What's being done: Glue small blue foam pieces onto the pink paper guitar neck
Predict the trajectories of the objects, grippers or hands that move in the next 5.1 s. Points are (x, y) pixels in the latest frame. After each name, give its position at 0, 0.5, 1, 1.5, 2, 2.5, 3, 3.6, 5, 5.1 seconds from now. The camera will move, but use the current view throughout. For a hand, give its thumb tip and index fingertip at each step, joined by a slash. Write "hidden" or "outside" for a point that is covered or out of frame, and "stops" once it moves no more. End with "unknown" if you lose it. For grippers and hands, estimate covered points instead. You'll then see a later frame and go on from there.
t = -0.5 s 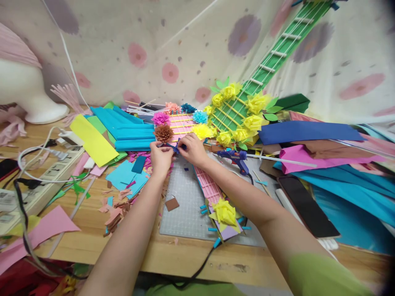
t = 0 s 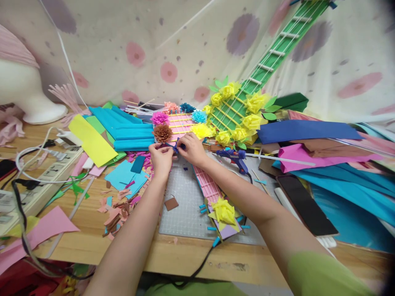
small blue foam piece: (179, 144) (193, 141) stops
left hand: (173, 149)/(160, 145) (166, 144)/(162, 144) (166, 144)/(162, 145) (156, 140)/(150, 134) (181, 145)/(179, 148) (184, 135)/(184, 130) (187, 136)/(186, 130) (188, 138)/(186, 126) (186, 146)/(174, 141) (186, 147)/(174, 141)
right hand: (179, 147)/(177, 149) (188, 144)/(184, 142) (206, 154)/(199, 151) (215, 161)/(212, 160) (226, 165)/(223, 166) (227, 167)/(224, 167) (235, 175)/(233, 172) (306, 202)/(307, 191) (324, 217)/(320, 206) (319, 214)/(314, 202)

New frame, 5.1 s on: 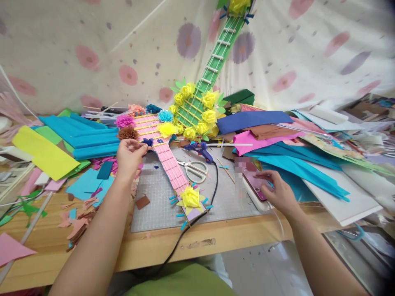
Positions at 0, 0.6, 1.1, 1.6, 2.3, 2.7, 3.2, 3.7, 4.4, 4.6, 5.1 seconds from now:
left hand: (148, 146)/(136, 143) (146, 148)/(139, 147) (139, 154)/(132, 153) (135, 148)/(132, 148) (132, 136)/(129, 134) (156, 136)/(155, 135) (151, 139)/(153, 135) (150, 124)/(148, 118) (156, 154)/(145, 148) (152, 158)/(142, 153) (149, 160)/(139, 156)
right hand: (262, 185)/(259, 176) (268, 185)/(260, 173) (270, 188)/(263, 179) (274, 188)/(267, 178) (272, 181)/(268, 175) (208, 166)/(208, 164) (205, 165)/(205, 162) (204, 167)/(203, 163) (267, 181)/(272, 175) (269, 179)/(273, 172) (263, 172)/(260, 163)

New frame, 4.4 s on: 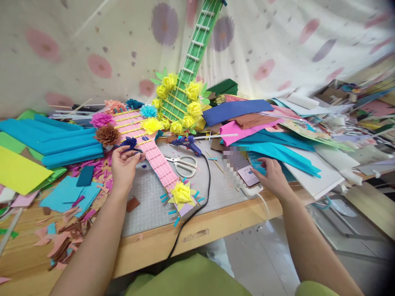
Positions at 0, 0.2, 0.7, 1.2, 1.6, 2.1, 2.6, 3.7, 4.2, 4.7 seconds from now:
blue hot glue gun: (188, 143) (188, 143) (188, 143) (188, 143) (188, 143) (188, 143) (188, 143) (187, 141) (172, 153) (173, 152)
left hand: (140, 154)/(128, 149) (137, 158)/(125, 154) (134, 160)/(122, 158) (133, 160)/(121, 157) (133, 159)/(120, 157) (130, 160)/(119, 156) (131, 160)/(116, 158) (141, 162)/(132, 157) stops
right hand: (252, 168)/(257, 162) (254, 166)/(257, 160) (248, 161)/(245, 153) (241, 160)/(240, 142) (243, 162)/(239, 143) (257, 169)/(253, 150) (257, 169)/(252, 151) (179, 146)/(181, 149) (165, 162)/(166, 158) (166, 159)/(168, 156)

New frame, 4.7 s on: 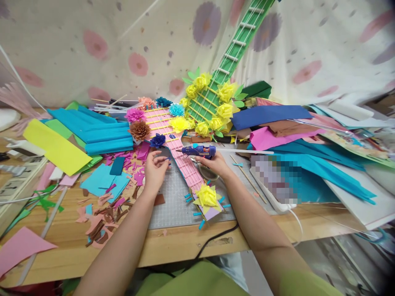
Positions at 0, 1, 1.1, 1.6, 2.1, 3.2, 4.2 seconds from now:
blue hot glue gun: (201, 152) (197, 157) (197, 157) (197, 156) (198, 155) (217, 154) (218, 156)
small blue foam piece: hidden (167, 159) (167, 159) (168, 158) (171, 159) (142, 147) (121, 148)
left hand: (170, 159)/(160, 154) (169, 158)/(156, 155) (169, 159)/(156, 155) (170, 158)/(156, 155) (172, 159)/(158, 155) (143, 150)/(129, 151) (118, 149)/(102, 152)
right hand: (194, 158)/(194, 155) (190, 164)/(189, 161) (190, 164)/(189, 161) (189, 164)/(188, 161) (191, 162)/(190, 159) (216, 163)/(229, 158) (186, 169)/(198, 154)

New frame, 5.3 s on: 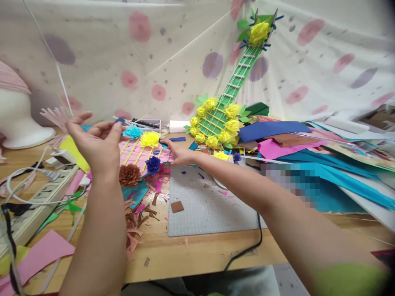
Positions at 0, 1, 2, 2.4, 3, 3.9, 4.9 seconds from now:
pink paper guitar with flowers: (165, 152) (166, 161) (166, 161) (166, 161) (164, 156) (165, 153) (165, 153)
blue hot glue gun: (236, 157) (238, 161) (251, 144) (233, 151) (204, 156) (212, 159) (211, 162)
small blue foam piece: (120, 121) (126, 143) (127, 145) (126, 146) hidden hidden hidden
left hand: (120, 127)/(91, 117) (134, 157)/(127, 146) (133, 156)/(128, 146) (131, 156)/(125, 146) (137, 158)/(133, 150) (147, 162)/(143, 151) (150, 165)/(147, 157)
right hand: (168, 167)/(159, 142) (232, 165)/(238, 167) (252, 151)/(267, 152) (223, 163)/(229, 156) (198, 163)/(199, 160) (209, 166)/(210, 164) (172, 169)/(174, 157)

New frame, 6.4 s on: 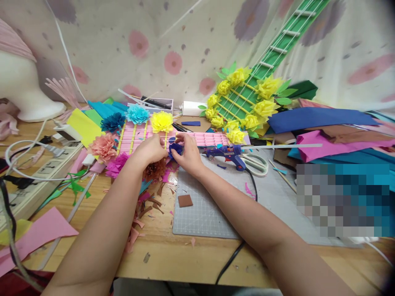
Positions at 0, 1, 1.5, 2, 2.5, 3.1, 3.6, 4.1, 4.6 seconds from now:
pink paper guitar with flowers: (174, 138) (174, 138) (174, 138) (174, 138) (174, 138) (174, 138) (174, 138) (174, 138) (188, 138)
left hand: (165, 155)/(163, 147) (162, 149)/(163, 148) (164, 148)/(164, 150) (165, 148)/(165, 152) (164, 147)/(165, 148) (168, 134)/(165, 136) (174, 138)/(168, 139) (173, 141)/(170, 140) (195, 141)/(187, 138)
right hand: (174, 150)/(174, 137) (174, 150)/(174, 138) (173, 150)/(173, 139) (173, 148)/(173, 139) (174, 149)/(173, 139) (196, 168)/(193, 170) (197, 167)/(194, 169) (197, 167)/(193, 168) (200, 161)/(198, 162)

